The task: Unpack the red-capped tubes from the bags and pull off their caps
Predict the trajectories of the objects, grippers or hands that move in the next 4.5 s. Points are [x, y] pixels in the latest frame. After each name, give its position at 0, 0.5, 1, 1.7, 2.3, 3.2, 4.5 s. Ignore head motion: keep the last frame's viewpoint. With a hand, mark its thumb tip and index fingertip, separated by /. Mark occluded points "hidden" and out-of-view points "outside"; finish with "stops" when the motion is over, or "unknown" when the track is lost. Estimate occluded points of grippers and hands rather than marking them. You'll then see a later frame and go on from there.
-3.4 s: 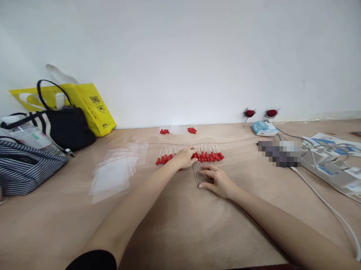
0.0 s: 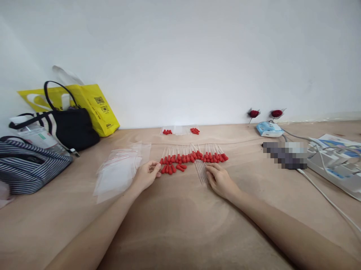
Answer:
red rubber cap: [162, 160] [163, 160] [163, 157] [179, 170] [186, 178] [189, 185] hidden
clear glass tube: [165, 152] [166, 151] [167, 149] [190, 159] [197, 178] [195, 185] [202, 174]
left hand: [162, 165]/[160, 167] [171, 163]/[169, 157] [169, 159]/[169, 157] [178, 175]/[178, 173] [185, 182]/[190, 176] [187, 185]/[189, 188] [183, 171]/[183, 167]
right hand: [209, 172]/[203, 170] [205, 175]/[202, 169] [205, 189]/[205, 169] [203, 185]/[202, 172] [201, 178]/[192, 174] [200, 185]/[193, 186] [206, 175]/[202, 171]

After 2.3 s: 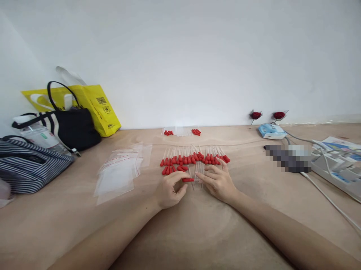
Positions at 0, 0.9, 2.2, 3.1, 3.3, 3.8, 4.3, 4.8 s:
red rubber cap: [188, 180] [190, 187] hidden [161, 171] stops
clear glass tube: [198, 180] [197, 187] [204, 175] hidden hidden hidden hidden hidden
red rubber cap: hidden hidden hidden [163, 162] [163, 162] [167, 161] [172, 161] [181, 172]
clear glass tube: hidden hidden hidden [166, 153] [166, 153] [171, 152] [175, 151] [191, 162]
left hand: [187, 184]/[191, 178] [188, 187]/[190, 190] [184, 173]/[185, 169] [197, 194]/[190, 182] [194, 184]/[188, 178] [183, 159]/[183, 159] [178, 158]/[179, 158] [179, 178]/[183, 176]
right hand: [202, 180]/[194, 176] [201, 187]/[194, 188] [207, 177]/[203, 173] [203, 178]/[200, 171] [196, 196]/[200, 169] [201, 194]/[200, 171] [205, 188]/[201, 171] [208, 177]/[208, 160]

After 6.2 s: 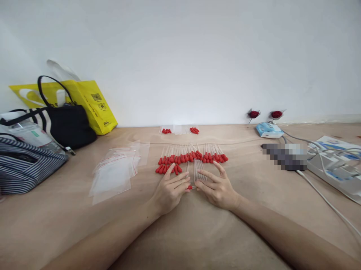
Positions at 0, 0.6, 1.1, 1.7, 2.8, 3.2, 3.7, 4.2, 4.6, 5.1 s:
red rubber cap: [190, 187] [154, 160] [153, 167] [153, 169] [153, 169] [153, 169] [153, 169] [153, 169] hidden hidden
clear glass tube: [196, 187] [208, 164] [207, 173] hidden hidden hidden hidden hidden hidden hidden
red rubber cap: hidden hidden [161, 160] [160, 161] [177, 177] [184, 186] [184, 190] [179, 188] [155, 161] [153, 164]
clear glass tube: hidden hidden [164, 151] [165, 152] [191, 174] [192, 186] [191, 189] [197, 186] [197, 169] [187, 172]
left hand: [190, 188]/[192, 188] [157, 163]/[159, 158] [156, 163]/[154, 167] [165, 157]/[158, 162] [178, 177]/[177, 180] [187, 188]/[187, 186] [185, 191]/[186, 191] [181, 190]/[184, 190] [157, 162]/[158, 156] [159, 160]/[157, 161]
right hand: [199, 187]/[195, 187] [214, 170]/[208, 163] [211, 172]/[207, 171] [206, 179]/[204, 174] [204, 178]/[202, 163] [195, 186]/[188, 183] [198, 189]/[191, 189] [205, 186]/[198, 184] [202, 174]/[198, 172] [189, 176]/[190, 178]

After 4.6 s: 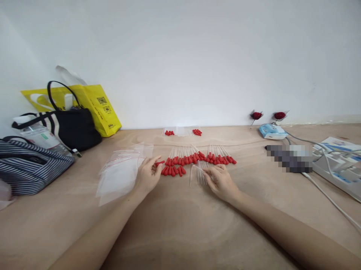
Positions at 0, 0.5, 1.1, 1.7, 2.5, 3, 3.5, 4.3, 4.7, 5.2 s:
red rubber cap: [160, 163] [157, 165] [157, 171] hidden hidden hidden hidden hidden hidden hidden
clear glass tube: [201, 170] [191, 173] hidden hidden hidden hidden hidden hidden hidden hidden
red rubber cap: hidden hidden hidden [190, 183] [195, 187] [191, 186] [158, 164] [155, 167] hidden hidden
clear glass tube: hidden hidden hidden [202, 184] [200, 187] [201, 186] [213, 164] [211, 174] hidden hidden
red rubber cap: hidden hidden hidden hidden hidden hidden hidden [170, 162] [171, 160] [183, 179]
clear glass tube: hidden hidden hidden hidden hidden hidden hidden [173, 153] [174, 152] [198, 177]
right hand: [206, 175]/[202, 174] [193, 177]/[194, 180] [189, 183]/[192, 179] [207, 187]/[204, 175] [204, 186]/[200, 186] [209, 184]/[204, 184] [219, 172]/[215, 167] [213, 173]/[210, 173] [218, 170]/[215, 171] [210, 177]/[209, 164]

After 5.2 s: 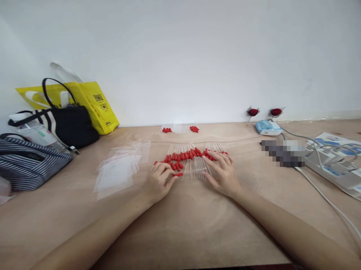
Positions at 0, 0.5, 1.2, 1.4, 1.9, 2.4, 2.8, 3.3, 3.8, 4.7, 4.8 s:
red rubber cap: [178, 175] [188, 180] [189, 184] [190, 185] [184, 180] [158, 159] [163, 165] hidden hidden hidden hidden
clear glass tube: [193, 172] [196, 180] [195, 184] [195, 184] [199, 176] [207, 167] [203, 171] hidden hidden hidden hidden
red rubber cap: hidden hidden hidden hidden hidden hidden hidden [166, 158] [166, 158] [178, 173] [182, 178]
clear glass tube: hidden hidden hidden hidden hidden hidden hidden [170, 150] [170, 150] [189, 167] [191, 176]
left hand: [176, 175]/[174, 175] [187, 183]/[188, 179] [186, 183]/[191, 185] [185, 184]/[189, 186] [180, 180]/[184, 179] [160, 160]/[157, 154] [173, 168]/[171, 166] [187, 179]/[187, 174] [169, 155]/[163, 157] [179, 174]/[178, 175] [183, 179]/[181, 181]
right hand: [205, 172]/[203, 160] [196, 181]/[195, 180] [200, 183]/[196, 185] [201, 183]/[196, 186] [206, 175]/[203, 175] [209, 164]/[207, 165] [207, 168]/[201, 163] [205, 167]/[201, 165] [208, 167]/[205, 165] [200, 178]/[196, 162] [197, 181]/[191, 168]

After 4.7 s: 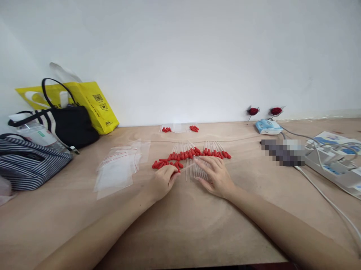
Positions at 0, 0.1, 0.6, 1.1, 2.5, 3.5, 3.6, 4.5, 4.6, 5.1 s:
red rubber cap: [178, 173] [182, 178] [185, 180] [186, 184] [156, 162] hidden hidden hidden hidden hidden
clear glass tube: [188, 167] [191, 175] [191, 179] [191, 184] [190, 167] hidden hidden hidden hidden hidden
red-capped glass tube: hidden hidden hidden hidden [170, 155] [168, 153] [167, 151] [191, 177] [190, 178] [192, 181]
left hand: [179, 173]/[178, 175] [182, 178]/[181, 180] [187, 183]/[188, 177] [186, 185]/[187, 186] [163, 160]/[161, 160] [169, 152]/[169, 157] [166, 151]/[165, 155] [186, 180]/[187, 180] [187, 180]/[190, 174] [186, 182]/[190, 183]
right hand: [199, 178]/[196, 161] [196, 180]/[191, 167] [195, 180]/[185, 179] [194, 183]/[191, 184] [191, 168]/[188, 168] [187, 179]/[185, 178] [189, 179]/[187, 177] [195, 178]/[190, 175] [196, 177]/[190, 175] [198, 181]/[193, 181]

